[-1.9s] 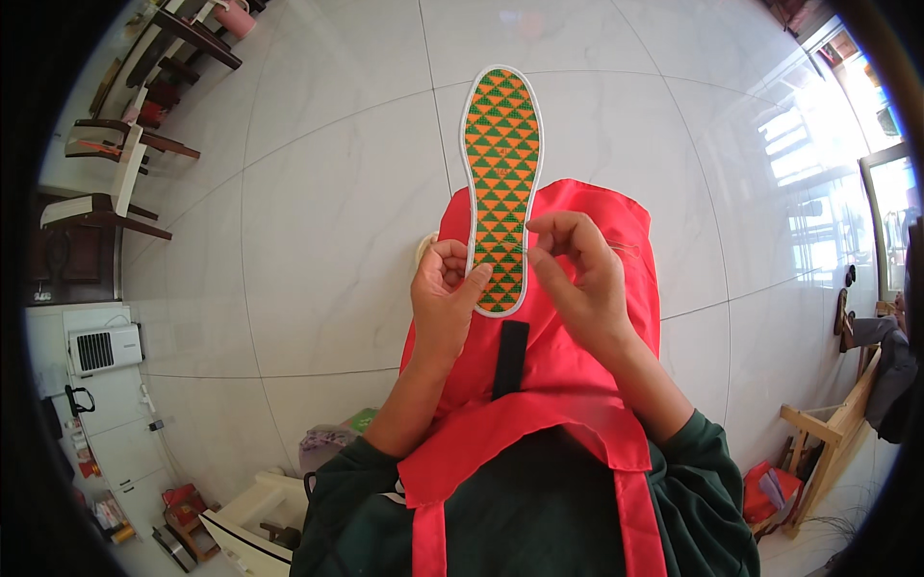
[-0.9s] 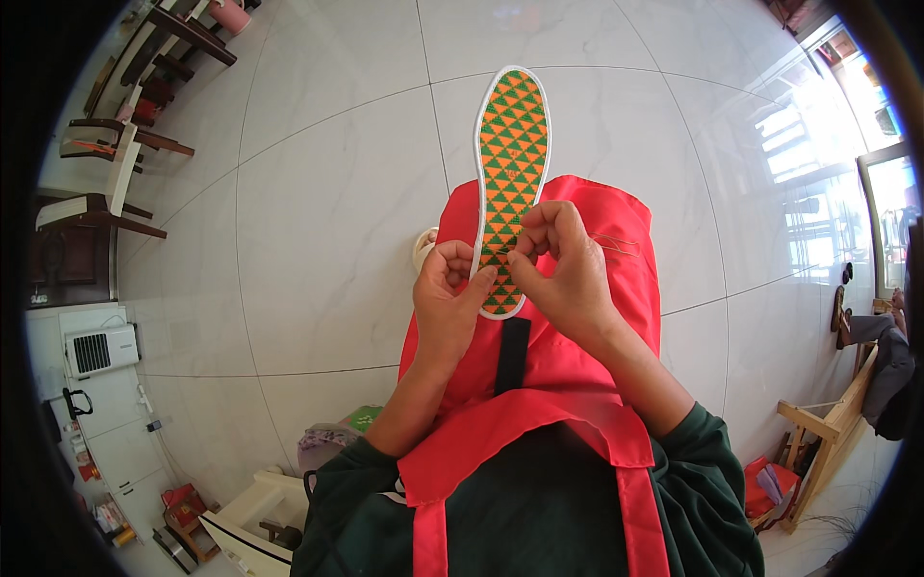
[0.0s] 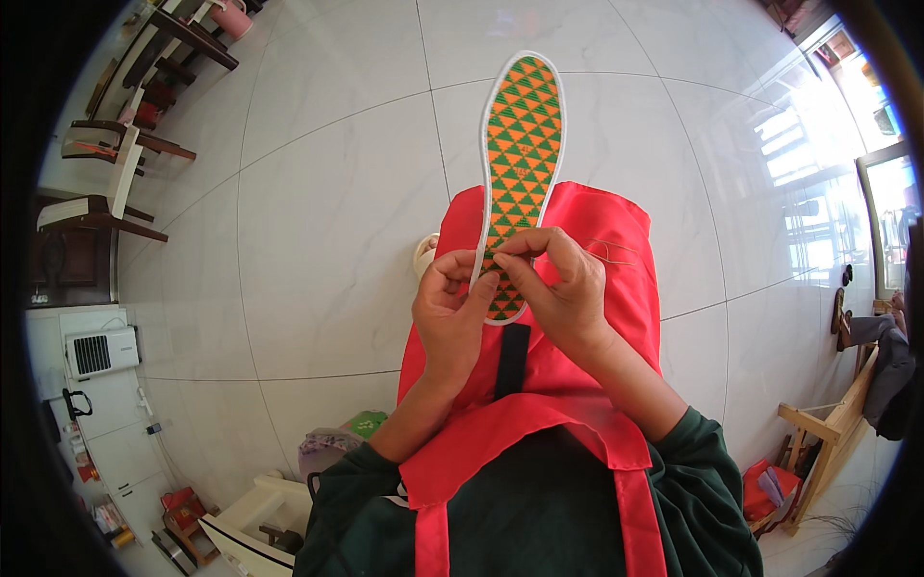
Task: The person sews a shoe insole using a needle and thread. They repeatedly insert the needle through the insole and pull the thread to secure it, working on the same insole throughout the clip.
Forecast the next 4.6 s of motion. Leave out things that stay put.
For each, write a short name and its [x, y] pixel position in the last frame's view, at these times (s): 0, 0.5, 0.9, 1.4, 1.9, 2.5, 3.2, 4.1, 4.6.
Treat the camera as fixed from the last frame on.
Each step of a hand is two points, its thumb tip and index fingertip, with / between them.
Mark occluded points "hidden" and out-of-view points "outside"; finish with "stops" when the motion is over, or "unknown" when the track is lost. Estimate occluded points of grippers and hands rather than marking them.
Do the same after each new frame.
green and orange patterned insole: [520, 185] [525, 200] [553, 268] [594, 367] [599, 363] [614, 362] [365, 213] [542, 299] [526, 325]
sewing needle with green thread: [495, 255] [486, 267] [480, 274] [501, 304] [524, 336] [620, 291] [689, 255] [698, 251] [687, 263]
left hand: [490, 272]/[478, 256] [490, 281]/[479, 273] [477, 291]/[472, 279] [509, 327]/[512, 322] [518, 329]/[517, 319] [529, 343]/[534, 338] [389, 268]/[404, 240] [499, 287]/[492, 247] outside
right hand: [501, 259]/[516, 252] [507, 277]/[506, 274] [621, 223]/[606, 225] [538, 317]/[530, 322] [540, 311]/[529, 320] [579, 268]/[571, 281] [723, 248]/[719, 261] [734, 248]/[727, 253] [726, 257]/[719, 262]

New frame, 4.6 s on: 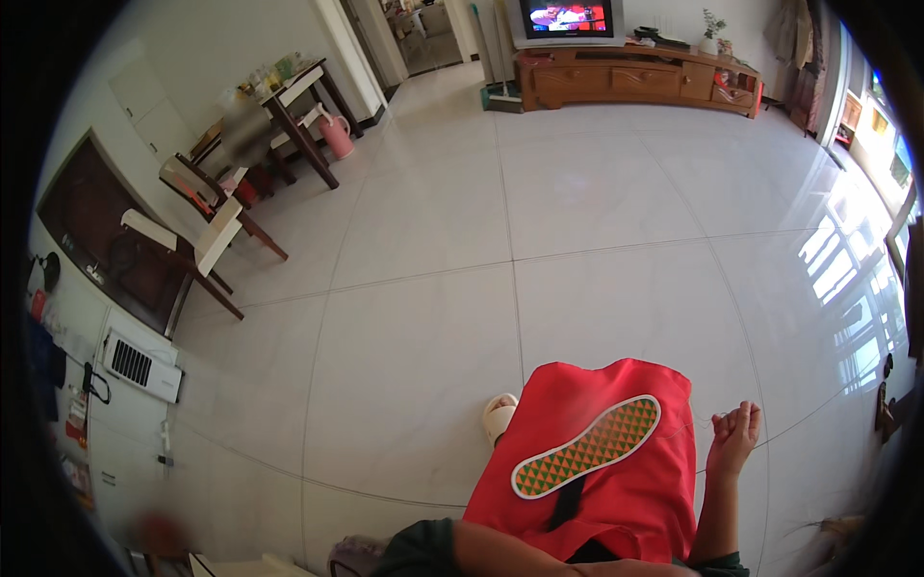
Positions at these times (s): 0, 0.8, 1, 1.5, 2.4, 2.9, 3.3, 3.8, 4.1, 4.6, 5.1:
green and orange patterned insole: [586, 449] [594, 444] [593, 440] [533, 393] [528, 381] [531, 382] [530, 381] [541, 377] [580, 385] [569, 404] [560, 405]
sewing needle with green thread: [718, 414] [721, 415] [716, 411] [670, 417] [554, 421] [553, 422] [554, 422] [558, 421] hidden hidden hidden
left hand: outside [586, 501]/[577, 446] [573, 484]/[545, 430] [520, 425]/[546, 420] [485, 409]/[544, 412] [487, 413]/[548, 414] [490, 413]/[547, 414] [537, 438]/[552, 421] [555, 448]/[564, 424] [547, 432]/[565, 429] [547, 451]/[555, 439]
right hand: [751, 402]/[745, 408] [755, 399]/[750, 408] [750, 396]/[744, 403] [794, 399]/[791, 391] [574, 426]/[573, 423] [570, 430]/[570, 425] [573, 436]/[571, 426] [573, 434]/[572, 424] [581, 430]/[581, 430] [577, 434]/[577, 429] [565, 443]/[565, 435]

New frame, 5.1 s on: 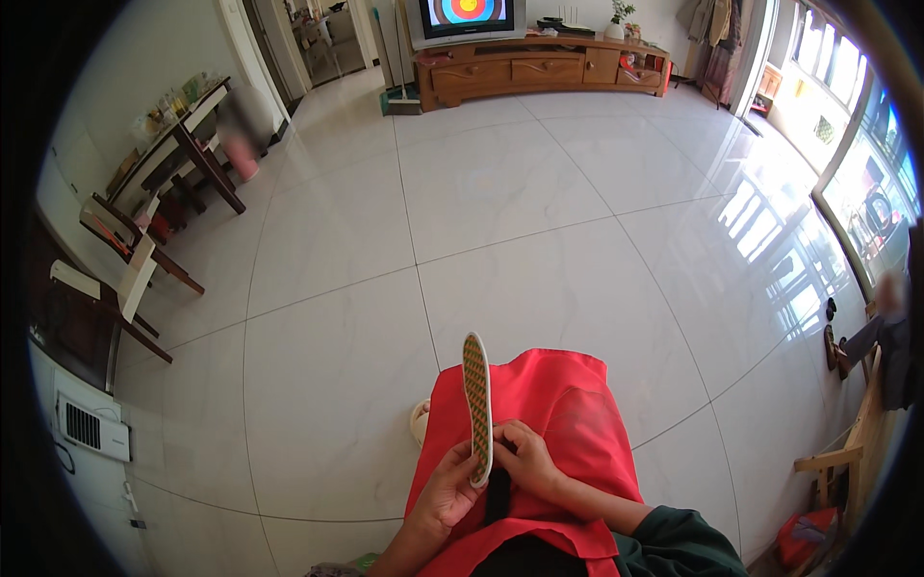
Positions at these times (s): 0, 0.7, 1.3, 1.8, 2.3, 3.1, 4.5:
green and orange patterned insole: [478, 407] [481, 405] [491, 399] [506, 404] [508, 403] [511, 404] [515, 399]
right hand: [490, 444]/[489, 436] [490, 442]/[490, 436] [505, 432]/[487, 425] [494, 448]/[487, 433] [494, 449]/[491, 433] [492, 448]/[489, 439] [498, 455]/[492, 446]

